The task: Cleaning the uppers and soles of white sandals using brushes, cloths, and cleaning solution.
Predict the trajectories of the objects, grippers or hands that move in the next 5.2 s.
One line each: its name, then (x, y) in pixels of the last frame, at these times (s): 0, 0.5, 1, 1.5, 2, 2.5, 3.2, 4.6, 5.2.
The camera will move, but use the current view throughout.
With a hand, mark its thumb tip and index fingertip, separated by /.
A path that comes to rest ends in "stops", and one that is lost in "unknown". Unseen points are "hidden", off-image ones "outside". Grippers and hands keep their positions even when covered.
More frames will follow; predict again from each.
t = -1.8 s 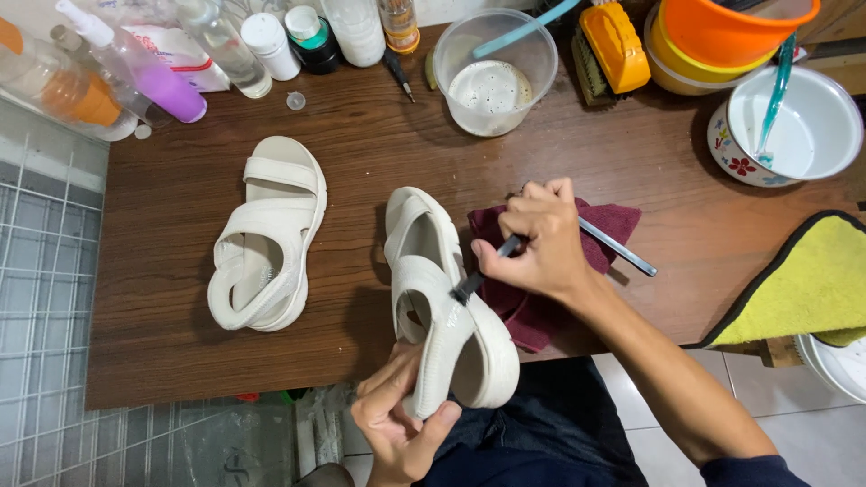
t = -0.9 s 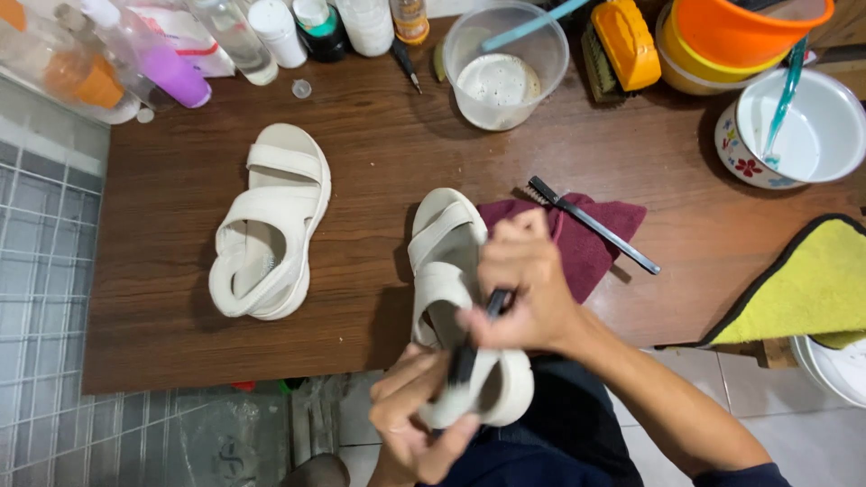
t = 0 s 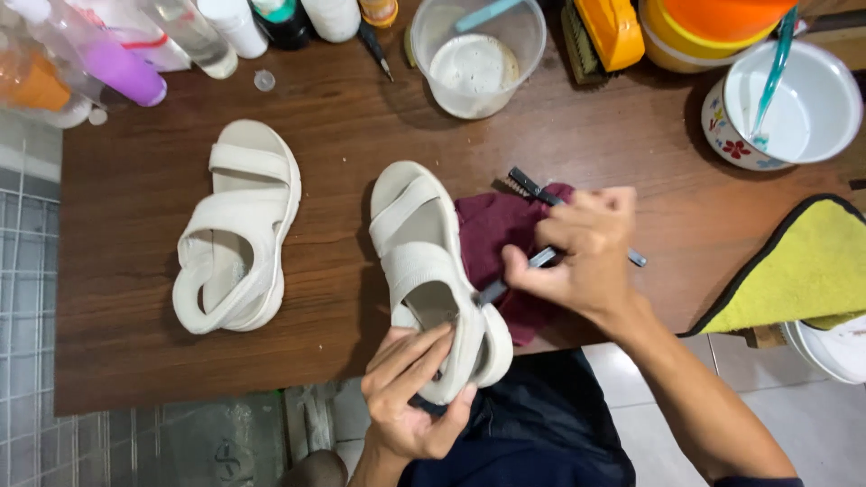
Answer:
white sandal: (433, 281) (433, 278) (434, 284) (441, 279) (438, 276) (441, 273) (402, 231) (433, 234) (430, 234)
black brush with black bristles: (541, 260) (527, 299) (551, 261) (552, 269) (554, 285) (542, 339) (543, 273) (528, 273) (515, 269)
left hand: (470, 385)/(459, 339) (475, 381)/(462, 335) (478, 379)/(464, 337) (491, 381)/(449, 338) (459, 325)/(396, 285) (423, 320)/(408, 281) (426, 315)/(421, 300) (394, 294)/(420, 253) (392, 290)/(413, 253)
right hand: (507, 253)/(556, 272) (491, 282)/(534, 298) (526, 232)/(564, 266) (524, 247)/(560, 277) (524, 264)/(565, 297) (504, 317)/(553, 328) (472, 272)/(550, 274) (523, 279)/(490, 251) (515, 276)/(488, 256)

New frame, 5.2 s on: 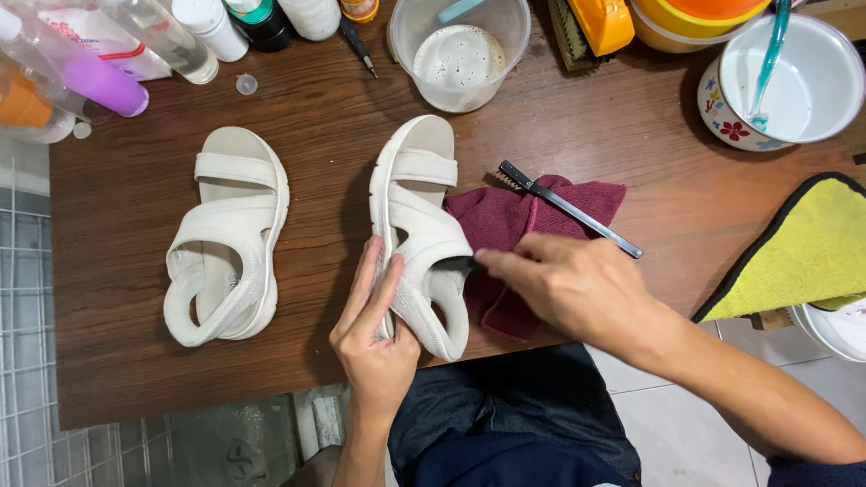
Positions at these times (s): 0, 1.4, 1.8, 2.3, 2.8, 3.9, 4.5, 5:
white sandal: (419, 237) (421, 235) (436, 241) (438, 244) (439, 245) (439, 243) (440, 249) (430, 246)
black brush with black bristles: (507, 268) (514, 315) (511, 345) (509, 273) (496, 242) (488, 275) (491, 260) (482, 288)
left hand: (384, 294)/(402, 258) (404, 291)/(416, 266) (413, 320)/(394, 261) (426, 306)/(397, 261) (424, 318)/(389, 269) (422, 315)/(389, 274) (432, 309)/(393, 284) (409, 322)/(379, 284)
right hand: (508, 276)/(480, 256) (517, 326)/(489, 306) (521, 351)/(500, 326) (493, 287)/(499, 263) (467, 270)/(488, 249) (464, 265)/(483, 259) (465, 263)/(499, 251) (461, 269)/(487, 272)

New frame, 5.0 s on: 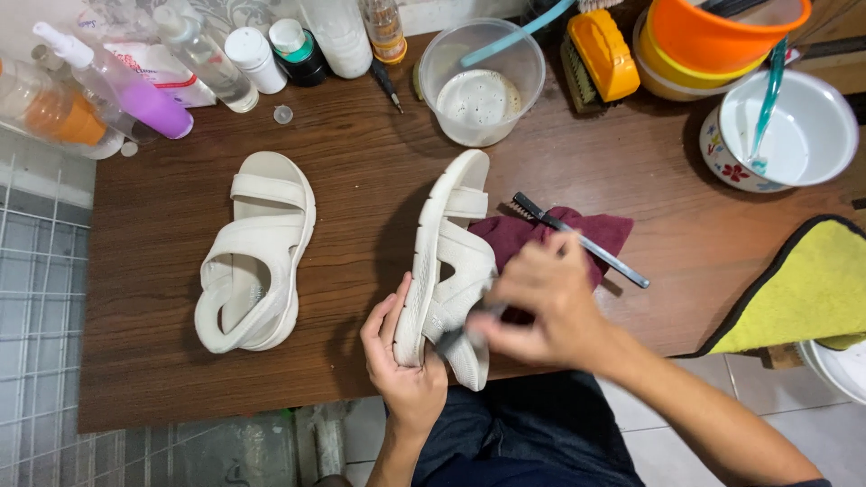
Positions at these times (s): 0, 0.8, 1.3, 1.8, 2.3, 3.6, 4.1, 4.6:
white sandal: (448, 268) (445, 279) (410, 274) (420, 261) (436, 283) (448, 274) (458, 277) (461, 271)
black brush with black bristles: (495, 308) (519, 239) (505, 291) (472, 309) (463, 314) (521, 278) (523, 245) (531, 236)
left hand: (423, 341)/(398, 302) (412, 326)/(399, 296) (315, 384)/(322, 348) (408, 285)/(408, 306) (380, 299)/(397, 341) (397, 311)/(434, 283) (410, 306)/(449, 278) (421, 302)/(450, 288)
right hand: (477, 290)/(500, 294) (508, 242)/(519, 254) (482, 288)/(499, 296) (443, 324)/(469, 309) (431, 316)/(477, 307) (480, 302)/(522, 285) (463, 288)/(511, 269) (477, 282)/(508, 254)

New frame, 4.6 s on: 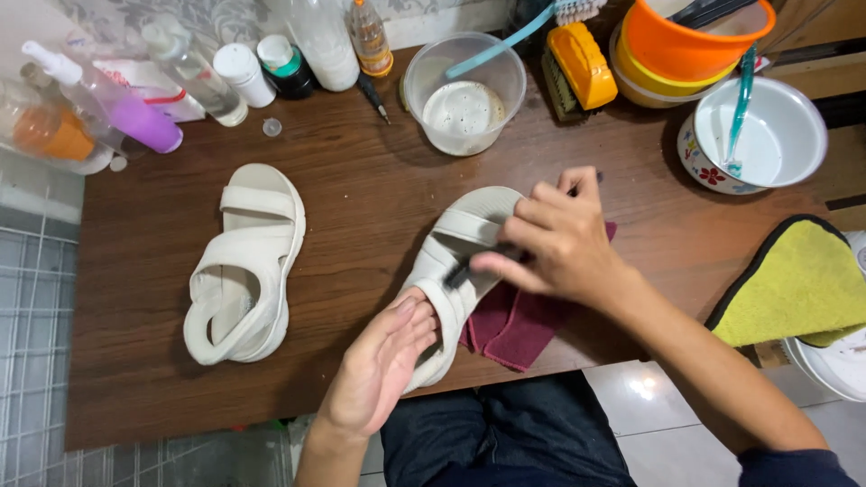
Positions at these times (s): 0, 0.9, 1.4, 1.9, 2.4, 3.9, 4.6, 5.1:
white sandal: (451, 277) (458, 270) (458, 291) (442, 289) (466, 329) (465, 299) (464, 309) (452, 306)
black brush with black bristles: (517, 241) (503, 279) (505, 289) (500, 273) (497, 286) (543, 228) (561, 243) (575, 227)
left hand: (412, 308)/(440, 294) (403, 305)/(439, 261) (428, 337)/(427, 291) (424, 303)/(428, 275) (423, 335)/(425, 326) (474, 346)/(463, 309) (507, 371)/(477, 308) (464, 346)/(425, 294)
right hand: (465, 287)/(495, 259) (463, 293)/(506, 269) (467, 307)/(494, 275) (474, 289)/(492, 262) (478, 301)/(492, 273) (504, 260)/(539, 231) (527, 263)/(550, 242) (529, 253)/(565, 234)

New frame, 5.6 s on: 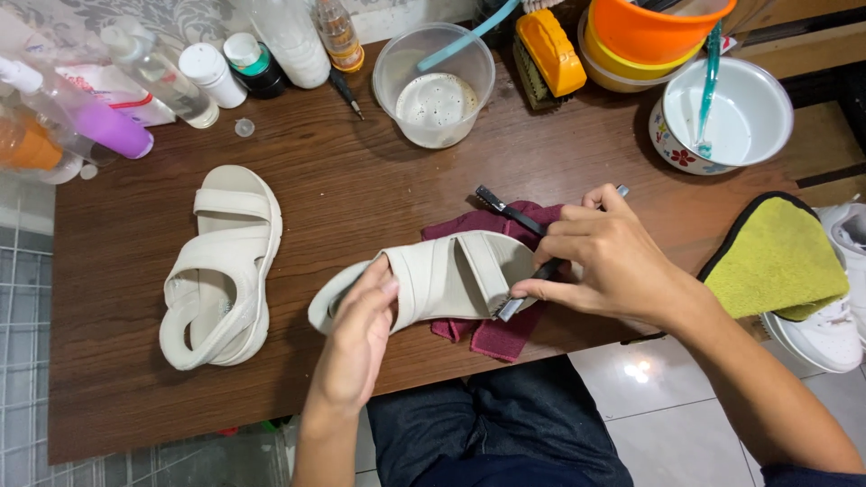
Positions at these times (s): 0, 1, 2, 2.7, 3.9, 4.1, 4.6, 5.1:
white sandal: (422, 281) (430, 288) (384, 289) (398, 283) (419, 289) stops
black brush with black bristles: (552, 264) (587, 220) (572, 193) (583, 179) stops
black brush with brass bristles: (530, 225) (530, 225) (530, 225) (539, 211) (566, 188) stops
small white cap: (242, 50) (242, 50) (242, 50) (242, 50) (244, 46) (246, 44) (247, 47) (411, 187)
left hand: (389, 286)/(385, 257) (401, 343)/(315, 275) (411, 338)/(309, 349) (443, 338)/(340, 329) (261, 74)/(243, 58) (259, 66)/(249, 56) (253, 67)/(251, 70) (403, 210)/(404, 206)
right hand: (514, 299)/(543, 273) (558, 217)/(584, 227) (571, 202)/(572, 183) (538, 224)/(541, 203) (500, 220)/(502, 209) (501, 220)/(503, 209) (501, 219)/(504, 209) (485, 251)/(496, 205)

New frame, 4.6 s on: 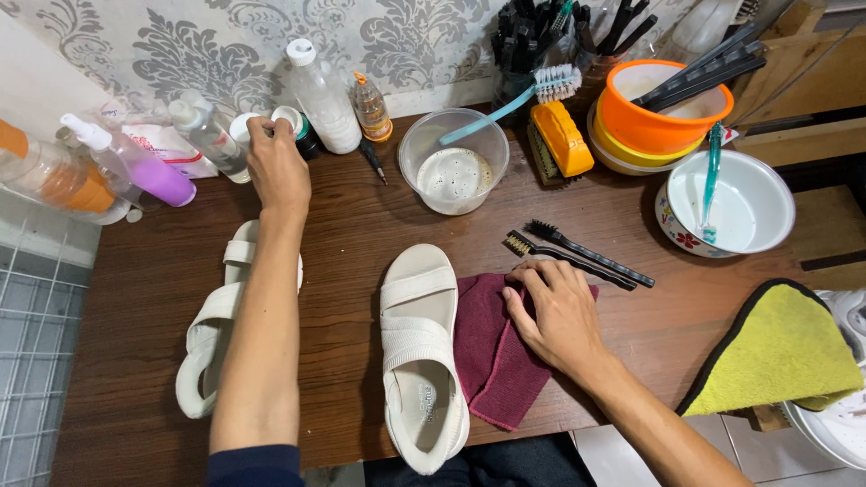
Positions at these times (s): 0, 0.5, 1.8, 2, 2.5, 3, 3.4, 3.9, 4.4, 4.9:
small white cap: (287, 120) (422, 259) (630, 365) (640, 355) stops
clear plastic bottle: hidden hidden hidden hidden (656, 455) outside outside (696, 477) (714, 482) outside
white bottle screw cap: hidden hidden hidden hidden (677, 463) outside outside (704, 400) (652, 369) (612, 341)
left hand: (289, 136)/(288, 139) (413, 278)/(414, 274) (627, 388)/(620, 326) (642, 383)/(625, 318) (691, 480)/(684, 429) outside outside/(791, 454) (718, 422)/(703, 388) (686, 367)/(653, 371) (640, 347)/(627, 322)
right hand: (506, 289)/(510, 279) (488, 324)/(500, 282) (681, 407)/(711, 398) (653, 394)/(679, 384) (661, 465)/(667, 447) outside/(690, 446) outside/(673, 457) outside/(690, 413) outside/(712, 417) outside/(714, 420)

